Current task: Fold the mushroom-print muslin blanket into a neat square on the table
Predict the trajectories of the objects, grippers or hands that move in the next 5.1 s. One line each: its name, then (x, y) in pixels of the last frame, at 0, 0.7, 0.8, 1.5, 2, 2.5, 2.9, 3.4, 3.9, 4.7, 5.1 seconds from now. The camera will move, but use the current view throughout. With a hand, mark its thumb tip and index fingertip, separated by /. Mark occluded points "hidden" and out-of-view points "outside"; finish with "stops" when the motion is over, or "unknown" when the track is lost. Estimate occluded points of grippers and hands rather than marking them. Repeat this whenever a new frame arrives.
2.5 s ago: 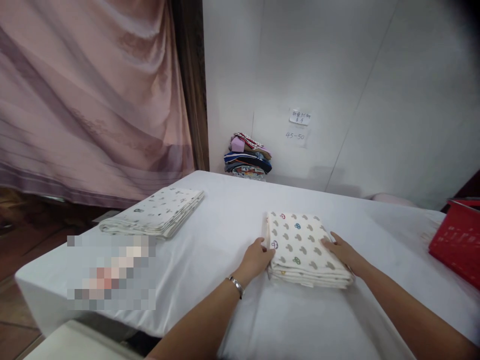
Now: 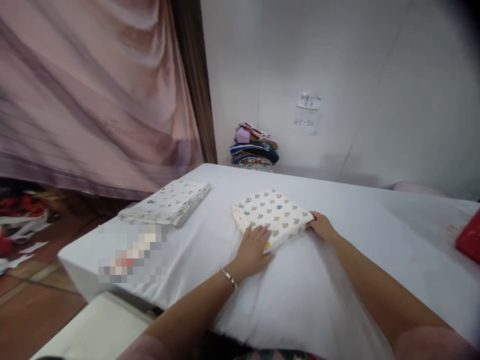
left hand: (271, 256)/(273, 233) (246, 233)/(246, 234) (247, 233)/(247, 235) (246, 232)/(248, 236) (246, 215)/(240, 227) (242, 214)/(241, 221) (243, 208)/(238, 218) (239, 208)/(233, 216) (235, 207)/(235, 213) (240, 221)/(235, 227) (239, 220)/(234, 226)
right hand: (309, 222)/(304, 215) (255, 235)/(260, 240) (255, 236)/(259, 240) (252, 238)/(256, 239) (251, 238)/(253, 239) (253, 240)/(249, 241) (256, 248)/(246, 245) (257, 247)/(247, 245) (252, 244)/(248, 237) (248, 224)/(249, 230) (247, 226)/(248, 230)

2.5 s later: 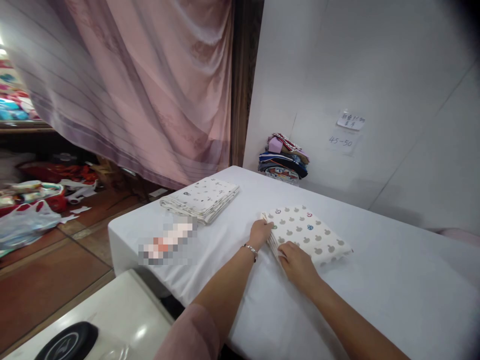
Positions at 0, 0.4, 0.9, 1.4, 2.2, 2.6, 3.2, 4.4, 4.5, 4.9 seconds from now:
left hand: (272, 224)/(270, 231) (275, 219)/(268, 227) (270, 217)/(263, 224) (266, 215)/(265, 221) (271, 231)/(264, 236) (269, 230)/(263, 235) (270, 228)/(265, 235) (271, 218)/(266, 223) (268, 217)/(265, 224) (267, 216)/(259, 215)
right hand: (285, 256)/(280, 256) (287, 265)/(276, 260) (289, 264)/(277, 259) (285, 260)/(280, 251) (279, 237)/(280, 243) (278, 238)/(278, 243) (273, 241)/(276, 242) (279, 269)/(270, 256) (280, 270)/(270, 256) (281, 271)/(272, 260)

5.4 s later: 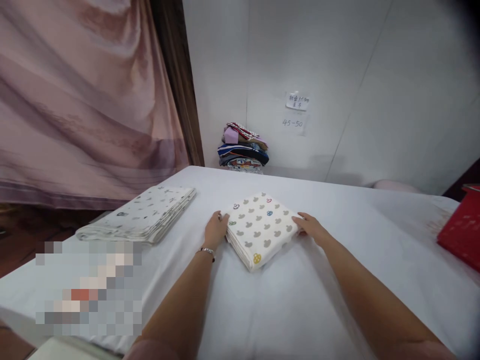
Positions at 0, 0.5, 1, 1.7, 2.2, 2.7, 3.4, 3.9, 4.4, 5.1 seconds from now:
folded mushroom-print muslin blanket: (259, 227) (288, 227) (286, 224) (287, 224) (286, 224) (286, 223) (287, 224) (285, 225) (287, 224) (302, 240)
left hand: (227, 215)/(222, 213) (254, 230)/(250, 236) (256, 227)/(257, 221) (263, 242)/(269, 237) (256, 238)/(265, 240) (257, 239)/(264, 239) (255, 242)/(263, 239) (257, 233)/(259, 237) (264, 218)/(261, 209) (283, 249)/(273, 231)
right hand: (294, 217)/(296, 214) (312, 210)/(311, 205) (292, 250)/(286, 246) (292, 246)/(288, 249) (288, 254)/(286, 255) (291, 251)/(286, 252) (290, 254)/(285, 254) (291, 256)/(282, 253) (290, 257)/(277, 252) (330, 242)/(324, 227)

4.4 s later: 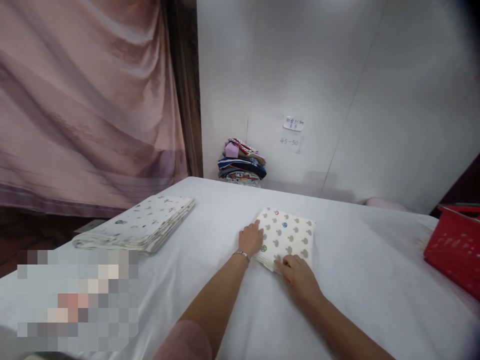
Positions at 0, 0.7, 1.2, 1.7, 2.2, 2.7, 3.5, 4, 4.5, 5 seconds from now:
folded mushroom-print muslin blanket: (284, 237) (298, 254) (294, 253) (298, 252) stops
left hand: (262, 230)/(259, 221) (280, 262)/(270, 244) (281, 267)/(271, 246) (264, 243)/(262, 238) (260, 229)/(262, 228) (256, 228)/(261, 225) (261, 228)/(262, 226) stops
right hand: (287, 271)/(274, 265) (325, 256)/(320, 241) (271, 230)/(272, 221) (273, 231)/(270, 224) (275, 228)/(271, 222) (274, 223)/(269, 220) stops

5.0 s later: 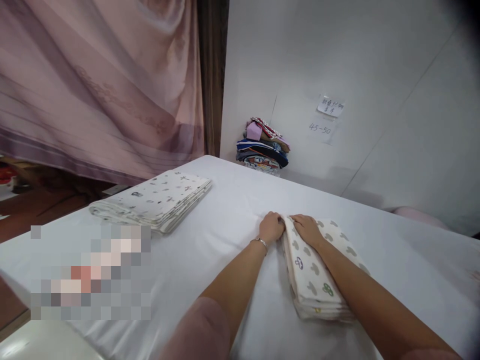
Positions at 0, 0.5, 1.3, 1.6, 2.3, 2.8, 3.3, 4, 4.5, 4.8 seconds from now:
left hand: (281, 223)/(282, 222) (281, 223)/(284, 223) (276, 220)/(280, 215) (277, 221)/(282, 217) (278, 221)/(277, 213) (283, 241)/(285, 242) (284, 236)/(283, 233) (289, 243)/(289, 244) (286, 242)/(287, 245) (288, 250)/(289, 247)
right hand: (295, 222)/(287, 218) (295, 222)/(286, 217) (289, 225)/(285, 215) (288, 234)/(285, 221) (289, 252)/(287, 234) (294, 245)/(288, 234) (301, 274)/(294, 255) (299, 275)/(293, 255) (293, 306)/(289, 264) (296, 301)/(289, 263)

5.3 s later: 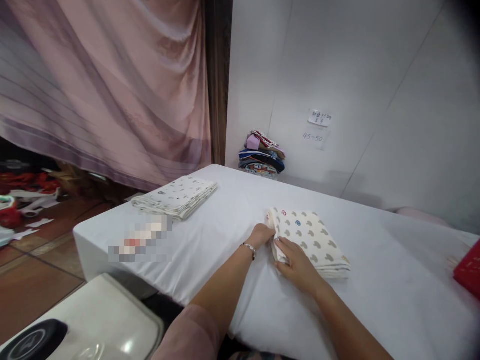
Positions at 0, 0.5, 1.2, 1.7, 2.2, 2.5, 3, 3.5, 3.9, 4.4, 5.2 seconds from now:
left hand: (273, 234)/(271, 238) (274, 236)/(271, 239) (270, 216)/(270, 222) (271, 216)/(268, 219) (271, 212)/(270, 217) (268, 213)/(268, 218) (277, 220)/(278, 216) (289, 247)/(291, 251) (293, 267)/(300, 265) (293, 261)/(285, 267) (282, 248)/(284, 249)
right hand: (280, 262)/(274, 240) (280, 256)/(276, 240) (279, 254)/(276, 243) (278, 254)/(275, 243) (277, 258)/(274, 243) (275, 261)/(271, 242) (273, 261)/(271, 246) (317, 263)/(315, 258) (349, 259)/(346, 264) (340, 263)/(344, 269) (337, 249)/(335, 243)

